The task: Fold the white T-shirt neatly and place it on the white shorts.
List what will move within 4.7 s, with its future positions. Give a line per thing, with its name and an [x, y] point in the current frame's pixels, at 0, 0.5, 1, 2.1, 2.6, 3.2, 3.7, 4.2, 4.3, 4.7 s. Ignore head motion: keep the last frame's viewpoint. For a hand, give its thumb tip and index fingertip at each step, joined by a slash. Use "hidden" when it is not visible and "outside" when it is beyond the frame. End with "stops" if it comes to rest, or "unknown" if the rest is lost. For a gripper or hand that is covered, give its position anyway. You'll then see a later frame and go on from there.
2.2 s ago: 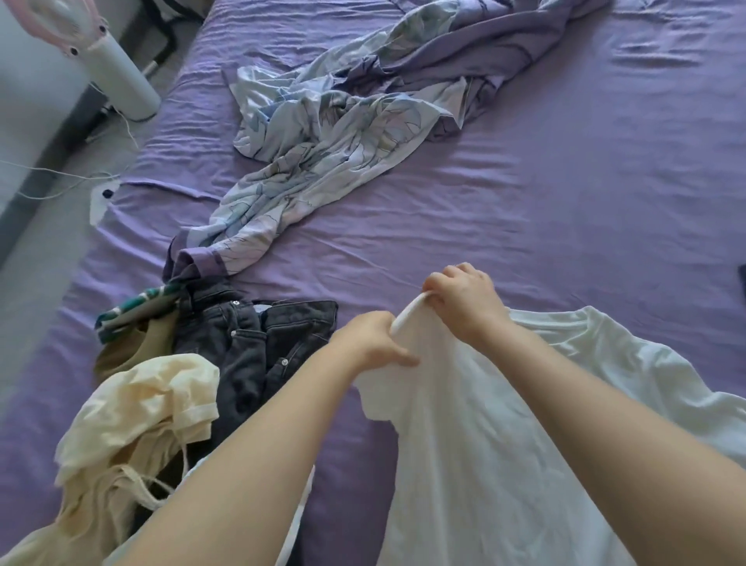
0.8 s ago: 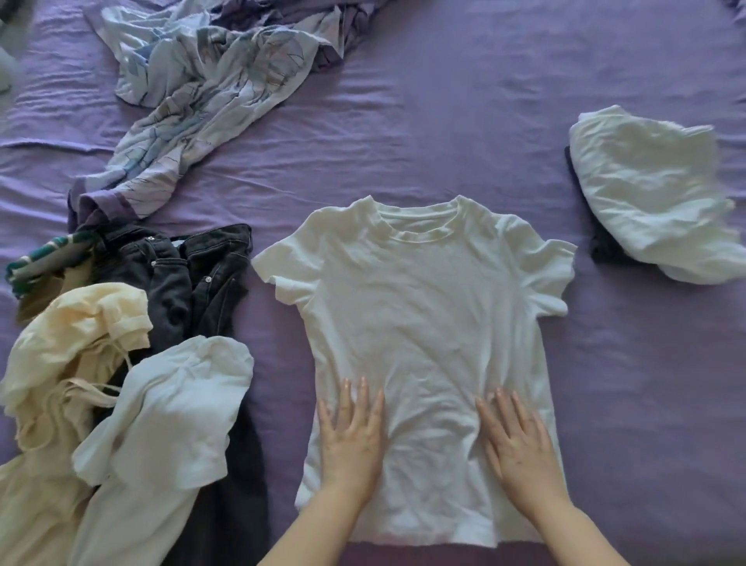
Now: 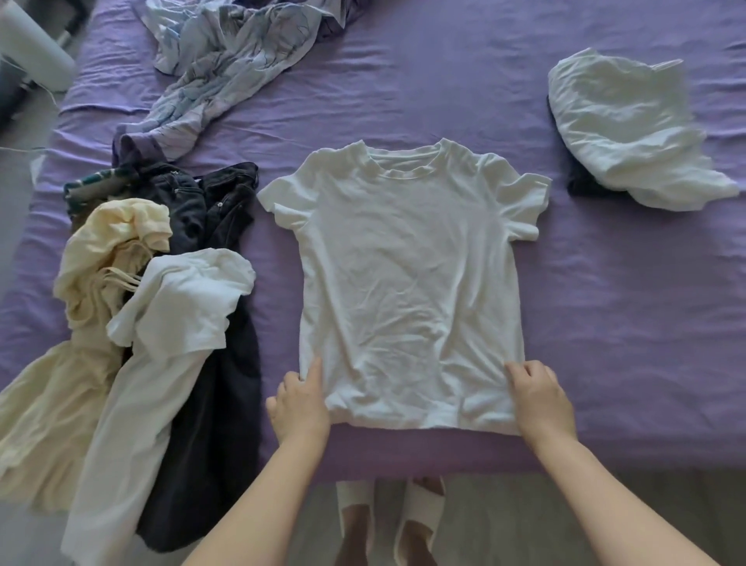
white crew-neck T-shirt: [408, 286] [410, 286] [409, 286] [401, 254] [402, 228] [400, 202] [407, 195] stops
left hand: [307, 393]/[316, 354] [312, 407]/[316, 366] [396, 436]/[396, 402] [320, 256]/[331, 253] [319, 183]/[325, 187] [325, 172]/[329, 174] [320, 155]/[325, 146] [429, 197]/[420, 174] [431, 193]/[422, 165] [519, 229]/[520, 206]
right hand: [524, 389]/[510, 369] [523, 394]/[519, 377] [441, 494]/[435, 441] [493, 260]/[476, 255] [497, 187]/[481, 181] [505, 156]/[494, 167] [496, 159]/[490, 150] [429, 188]/[430, 171] [430, 189]/[429, 161] [508, 186]/[495, 159]

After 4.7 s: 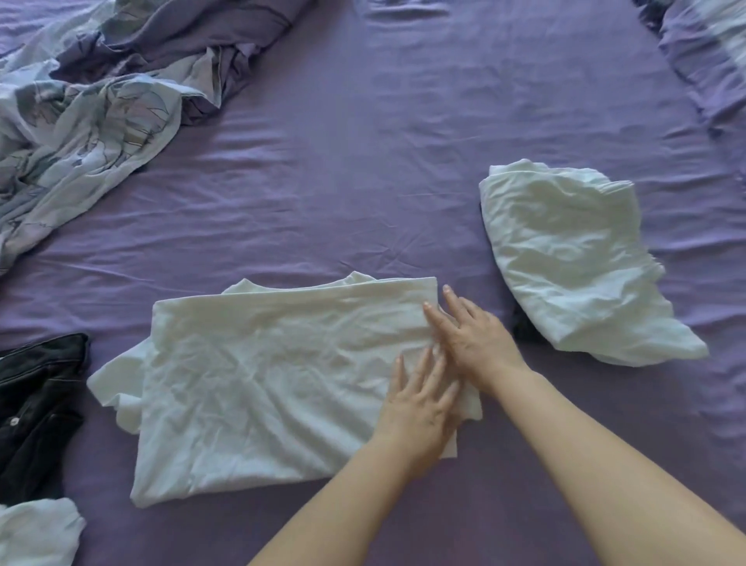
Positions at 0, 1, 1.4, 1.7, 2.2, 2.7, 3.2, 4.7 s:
white crew-neck T-shirt: [297, 385] [296, 390] [303, 382] [303, 382] [303, 382] [277, 375] [295, 381] [295, 381]
left hand: [459, 411]/[459, 367] [417, 431]/[429, 395] [392, 426]/[396, 386] [198, 388]/[199, 344] [147, 392]/[98, 365] [123, 406]/[121, 397] [226, 418]/[195, 362] [443, 447]/[433, 399]
right hand: [442, 333]/[425, 296] [419, 337]/[396, 306] [391, 344]/[367, 302] [269, 375]/[240, 346] [124, 366]/[109, 344] [128, 342]/[113, 352] [207, 361]/[182, 336] [408, 327]/[377, 307]

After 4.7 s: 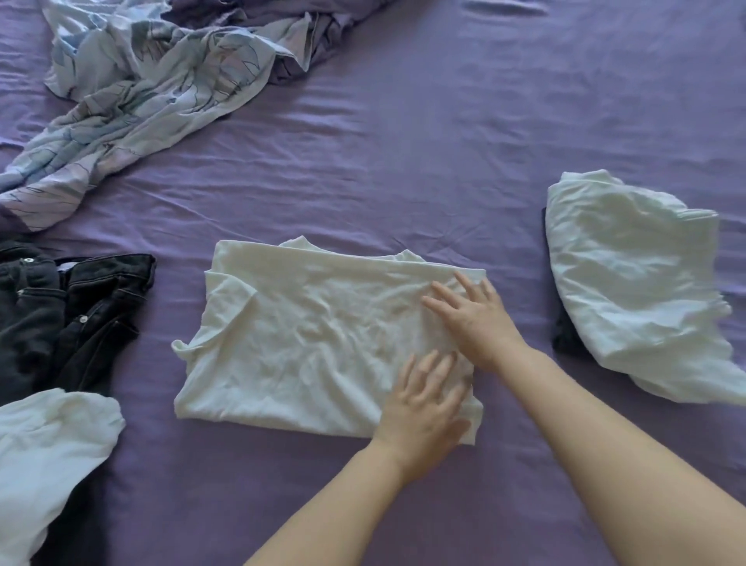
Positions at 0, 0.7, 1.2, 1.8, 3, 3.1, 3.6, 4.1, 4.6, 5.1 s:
white crew-neck T-shirt: [336, 341] [332, 342] [287, 346] [265, 336] [256, 348] [262, 339] [448, 280] [691, 292] [724, 309] [639, 277]
left hand: [464, 435]/[462, 387] [443, 400]/[443, 365] [283, 368]/[290, 332] [188, 336]/[202, 327] [231, 343]/[206, 334] [241, 333]/[229, 320] [382, 260]/[382, 234] [605, 165]/[639, 131] outside [669, 270]/[683, 228]
right hand: [449, 314]/[422, 289] [455, 304]/[436, 264] [316, 291]/[307, 289] [231, 278]/[203, 252] [280, 284]/[279, 258] [301, 274]/[305, 245] [509, 253]/[522, 249] outside outside [662, 301]/[688, 265]

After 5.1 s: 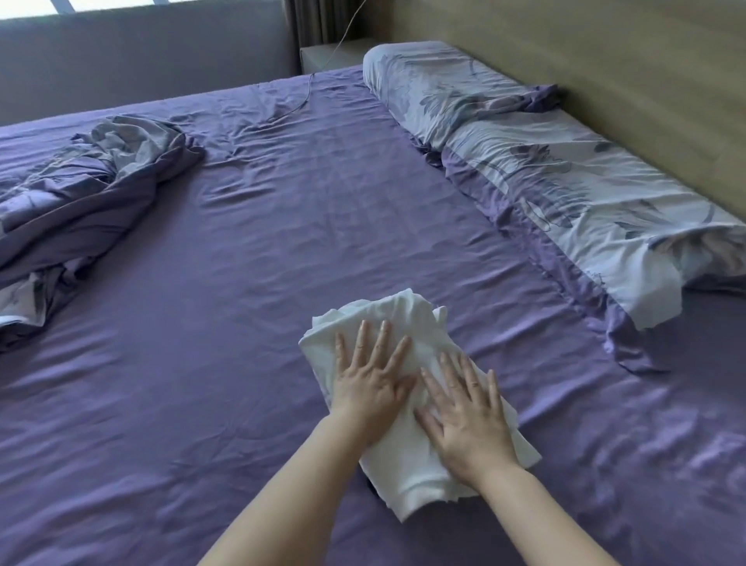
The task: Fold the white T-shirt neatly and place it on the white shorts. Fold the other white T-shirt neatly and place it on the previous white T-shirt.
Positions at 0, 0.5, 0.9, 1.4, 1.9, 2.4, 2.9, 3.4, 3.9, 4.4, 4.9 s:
left hand: [412, 371]/[406, 329] [385, 393]/[380, 350] outside/[210, 532] outside unknown
right hand: [416, 406]/[421, 361] [408, 411]/[420, 363] outside/[294, 513] outside unknown

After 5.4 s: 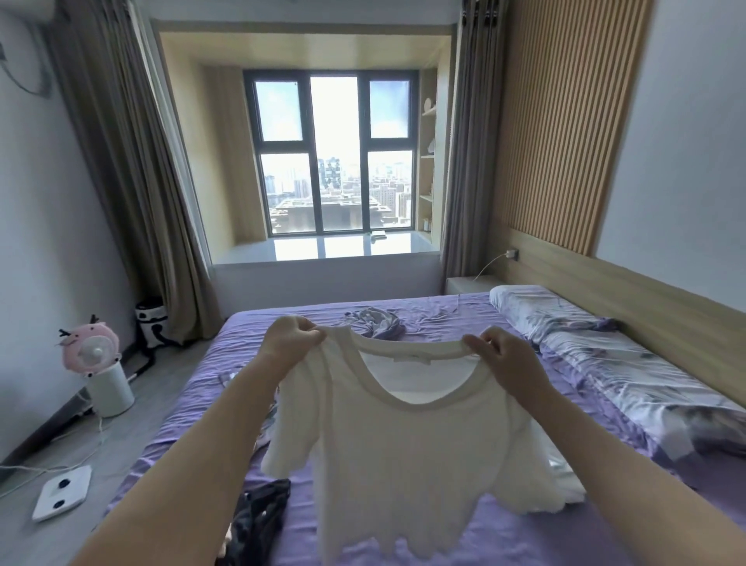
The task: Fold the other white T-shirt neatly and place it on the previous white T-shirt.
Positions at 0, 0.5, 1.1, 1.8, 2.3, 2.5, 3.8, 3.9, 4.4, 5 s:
white scoop-neck T-shirt: [408, 455] [411, 528] [405, 528] [390, 514] [406, 520] [409, 522] [399, 526] [397, 540] [402, 550] [398, 551]
left hand: [325, 332]/[322, 338] [343, 398]/[339, 398] [337, 453]/[344, 452] [341, 458]/[341, 450] [411, 464]/[424, 444] [422, 457]/[427, 457] [427, 454]/[427, 468] [429, 463]/[425, 471] [416, 483]/[422, 467] [400, 489]/[399, 471]
right hand: [464, 337]/[482, 354] [447, 410]/[479, 404] [442, 448]/[446, 452] [400, 446]/[408, 446] [437, 476]/[433, 464] [436, 466]/[438, 464] [415, 491]/[422, 457] [419, 510]/[429, 476] [447, 512]/[438, 503] [419, 534]/[417, 508]

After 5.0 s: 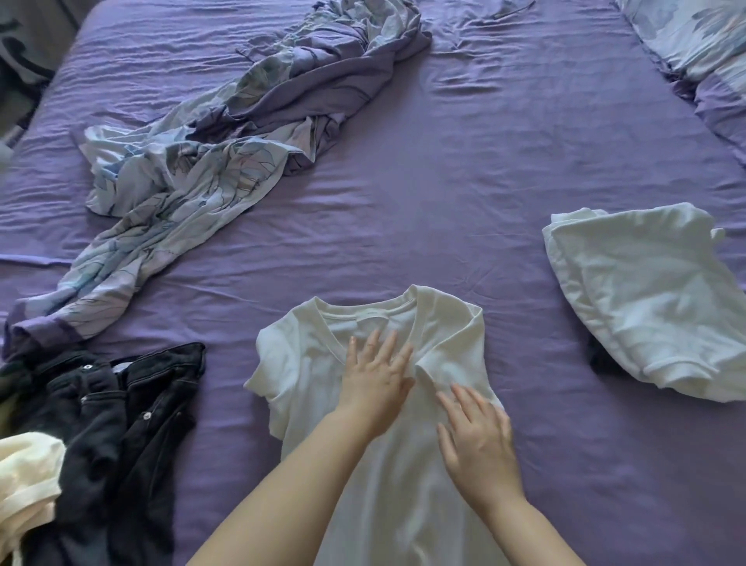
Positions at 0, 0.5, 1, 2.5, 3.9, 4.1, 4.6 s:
white scoop-neck T-shirt: [402, 461] [402, 461] [370, 429] [390, 477] [420, 528] [420, 513] [418, 516]
left hand: [409, 370]/[408, 333] [267, 363]/[252, 328] [235, 355]/[215, 320] [335, 478]/[315, 426] [488, 449]/[500, 447] [505, 441]/[517, 439] [510, 504]/[547, 464]
right hand: [441, 448]/[441, 407] [300, 379]/[291, 342] [240, 338]/[236, 334] [372, 487]/[367, 436] outside outside outside

